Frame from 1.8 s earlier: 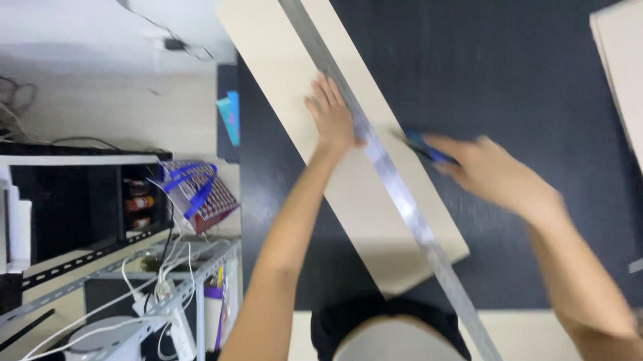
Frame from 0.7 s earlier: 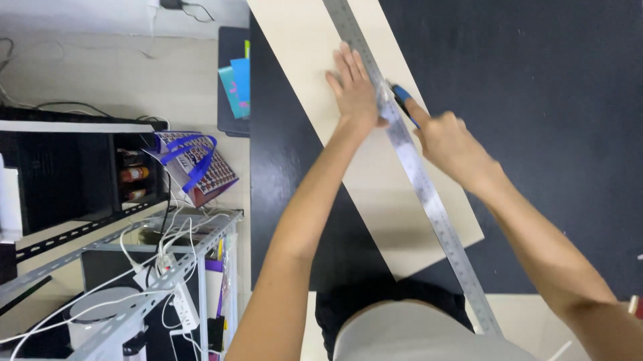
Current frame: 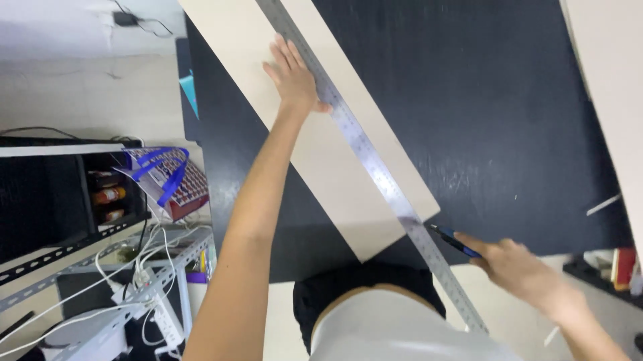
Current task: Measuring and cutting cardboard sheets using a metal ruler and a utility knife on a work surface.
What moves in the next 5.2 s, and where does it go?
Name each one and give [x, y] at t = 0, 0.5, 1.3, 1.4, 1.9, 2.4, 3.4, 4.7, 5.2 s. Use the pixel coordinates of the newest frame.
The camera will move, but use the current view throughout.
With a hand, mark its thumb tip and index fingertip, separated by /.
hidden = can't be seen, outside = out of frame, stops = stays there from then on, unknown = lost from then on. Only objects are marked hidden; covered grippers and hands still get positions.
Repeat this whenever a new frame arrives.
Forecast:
blue and black utility knife: [454, 243] outside outside outside [375, 49] [390, 103] [501, 239] [552, 261] [511, 210]
long beige cardboard panel: [316, 125] [316, 125] [316, 125] [316, 125] [316, 125] [294, 124] [345, 131] [232, 196] [336, 173]
long beige cardboard panel: [611, 90] [611, 90] [611, 90] [611, 90] [611, 90] [611, 90] [611, 90] [499, 166] [347, 198]
narrow cardboard strip: hidden hidden hidden hidden hidden [352, 85] [533, 130] stops
left hand: [329, 113]/[292, 44] [331, 117]/[293, 51] [318, 113]/[294, 47] [330, 113]/[292, 44] [330, 115]/[289, 47] [303, 144]/[275, 143] [331, 167]/[306, 164] [190, 233]/[176, 244] [331, 208]/[320, 213]
right hand: [473, 255]/[455, 235] outside outside outside [388, 74]/[406, 52] [381, 142]/[396, 128] [479, 256]/[484, 257] [525, 264]/[534, 259] [496, 224]/[502, 211]

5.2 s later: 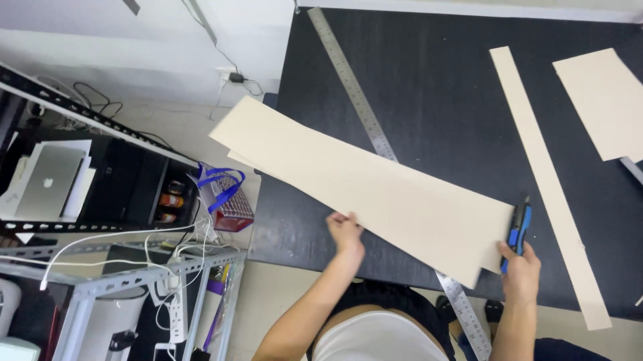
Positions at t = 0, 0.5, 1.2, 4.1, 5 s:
blue and black utility knife: [516, 234] [531, 221] [579, 214] outside [609, 199]
long beige cardboard panel: [362, 191] [388, 201] [401, 176] [413, 99] [413, 99]
long beige cardboard panel: [367, 201] [379, 192] [399, 179] hidden hidden
small beige cardboard rectangle: [606, 102] [606, 102] [606, 102] [637, 73] [315, 197]
small beige cardboard rectangle: hidden hidden hidden [641, 72] [434, 208]
left hand: [352, 216]/[341, 217] [321, 172]/[314, 159] [236, 164]/[227, 153] [264, 221]/[247, 214] [279, 196]/[268, 191]
right hand: [501, 243]/[510, 237] [512, 245]/[526, 238] [553, 206]/[584, 190] outside [589, 218]/[596, 216]

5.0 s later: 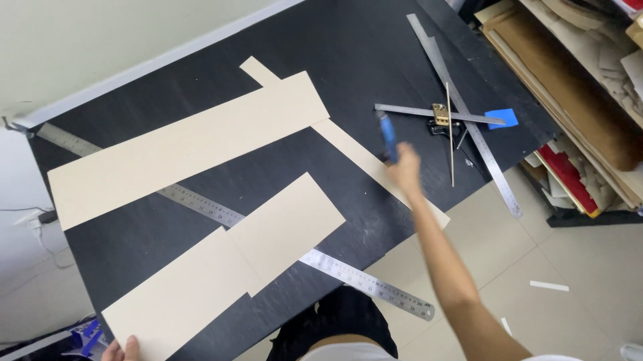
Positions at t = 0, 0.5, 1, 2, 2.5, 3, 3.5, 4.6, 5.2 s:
blue and black utility knife: [388, 137] [405, 99] [346, 147] [213, 256] [191, 267] [138, 328] [136, 335] [147, 295] [158, 358]
small beige cardboard rectangle: [176, 301] [178, 307] [139, 336] [183, 308] [151, 323] [138, 333] [138, 333] [135, 326] [140, 322]
short steel ruler with brass stop: [439, 114] hidden hidden outside [95, 344] [91, 343] [88, 345] outside outside
left hand: [133, 333]/[121, 335] [130, 360]/[112, 357] [166, 258]/[152, 245] [91, 360]/[87, 360] [111, 328]/[105, 316] [110, 327]/[104, 321] [109, 329]/[103, 324] outside/[76, 337] outside/[82, 352]
right hand: [388, 159]/[390, 154] [427, 113]/[421, 105] unknown

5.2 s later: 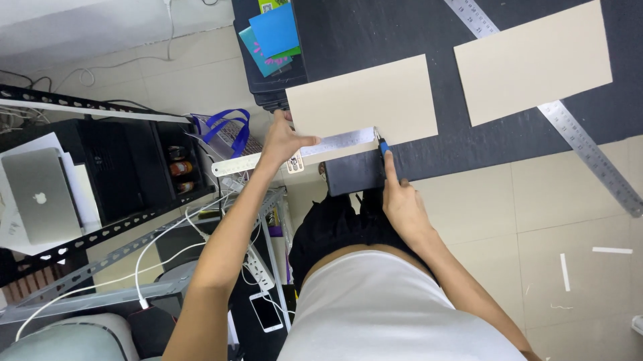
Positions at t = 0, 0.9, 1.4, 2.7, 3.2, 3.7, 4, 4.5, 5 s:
blue and black utility knife: [384, 148] [606, 45] [602, 48] [375, 120] [400, 115] [404, 88] [394, 117] [389, 158] [481, 135]
small beige cardboard rectangle: [362, 109] [347, 96] [360, 0] outside stops
small beige cardboard rectangle: [533, 64] [520, 72] [477, 84] [360, 121] [360, 121] [360, 117] [361, 115] [361, 115] [361, 94]
short steel ruler with brass stop: [294, 151] [284, 148] [284, 60] [286, 125] [285, 125] [301, 165] [301, 164] [298, 166] [296, 147]
left hand: [319, 143]/[292, 119] [308, 130]/[294, 110] [310, 39]/[275, 15] [310, 112]/[302, 104] [308, 111]/[301, 104] [324, 154]/[284, 119] [324, 153]/[295, 127] [323, 153]/[296, 134] [319, 131]/[302, 111]
right hand: [390, 186]/[389, 156] [559, 68]/[600, 63] [534, 87]/[568, 80] [384, 147]/[380, 119] [398, 136]/[400, 104] [393, 115]/[413, 79] [395, 143]/[401, 113] [399, 196]/[392, 165] [461, 171]/[472, 160]

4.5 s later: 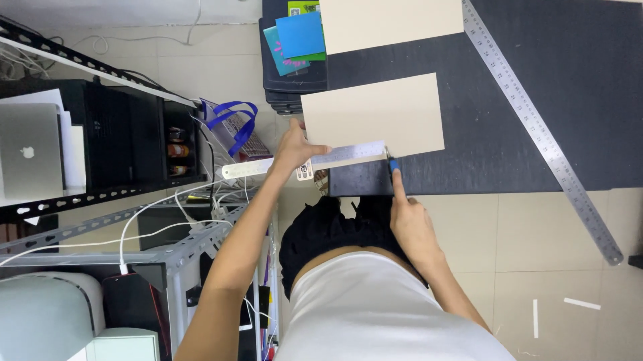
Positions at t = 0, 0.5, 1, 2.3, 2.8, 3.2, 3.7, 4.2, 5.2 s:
blue and black utility knife: [394, 167] [483, 159] [553, 13] outside outside outside [462, 32] [442, 105] [525, 158]
long beige cardboard panel: outside outside outside outside [581, 38] [528, 32] [516, 57] [491, 126] [476, 160]
small beige cardboard rectangle: [392, 22] [392, 22] hidden outside outside outside stops
small beige cardboard rectangle: [373, 120] [377, 102] [390, 21] outside outside outside stops
short steel ruler with brass stop: [304, 160] [307, 141] [313, 53] [327, 21] outside [309, 51] [330, 129] [314, 182] [331, 107]
left hand: [331, 152]/[307, 131] [332, 130]/[318, 108] [341, 37]/[315, 14] [344, 3]/outside outside [310, 41]/[302, 44] [349, 112]/[329, 91] [331, 168]/[320, 152] [323, 92]/[317, 92]
right hand: [397, 205]/[396, 175] [460, 189]/[472, 181] [526, 55]/[546, 50] outside [589, 28]/[592, 12] [504, 16]/outside [463, 53]/[467, 45] [447, 123]/[450, 109] [493, 168]/[504, 167]

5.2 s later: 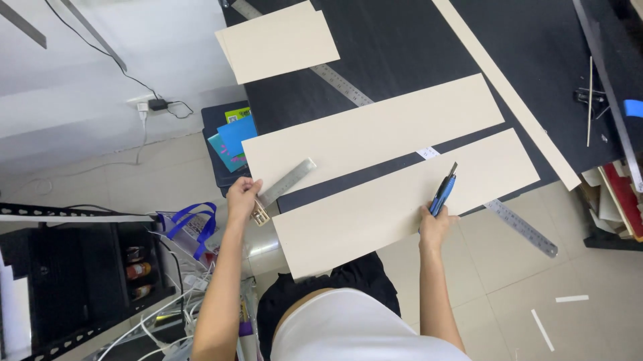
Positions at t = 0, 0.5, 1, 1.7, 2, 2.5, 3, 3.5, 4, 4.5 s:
blue and black utility knife: [443, 192] [421, 152] [373, 126] [346, 112] [313, 132] [313, 138] [337, 117] [331, 118] [326, 163] [356, 171]
long beige cardboard panel: [407, 204] [407, 197] [411, 181] stops
long beige cardboard panel: [377, 137] [377, 137] [364, 109] [363, 104] [366, 109] [366, 109] [372, 107] [378, 110] stops
short steel ruler with brass stop: [273, 193] [275, 179] [245, 184] [243, 150] [241, 149] [238, 148] [243, 152] [252, 176] [251, 177] [251, 169]
left hand: [262, 182]/[258, 183] [265, 170]/[261, 171] [258, 165]/[240, 162] [262, 141]/[252, 127] [261, 140]/[250, 131] [260, 139]/[248, 131] [260, 144]/[237, 125] [275, 164]/[251, 149] [274, 165]/[249, 153] [274, 161]/[249, 144]
right hand: [423, 207]/[431, 203] [406, 168]/[418, 167] [366, 145]/[370, 141] [343, 125]/[344, 120] [321, 152]/[317, 130] [322, 157]/[316, 137] [335, 127]/[343, 108] [332, 131]/[337, 111] [338, 184]/[329, 163] [352, 184]/[357, 163]

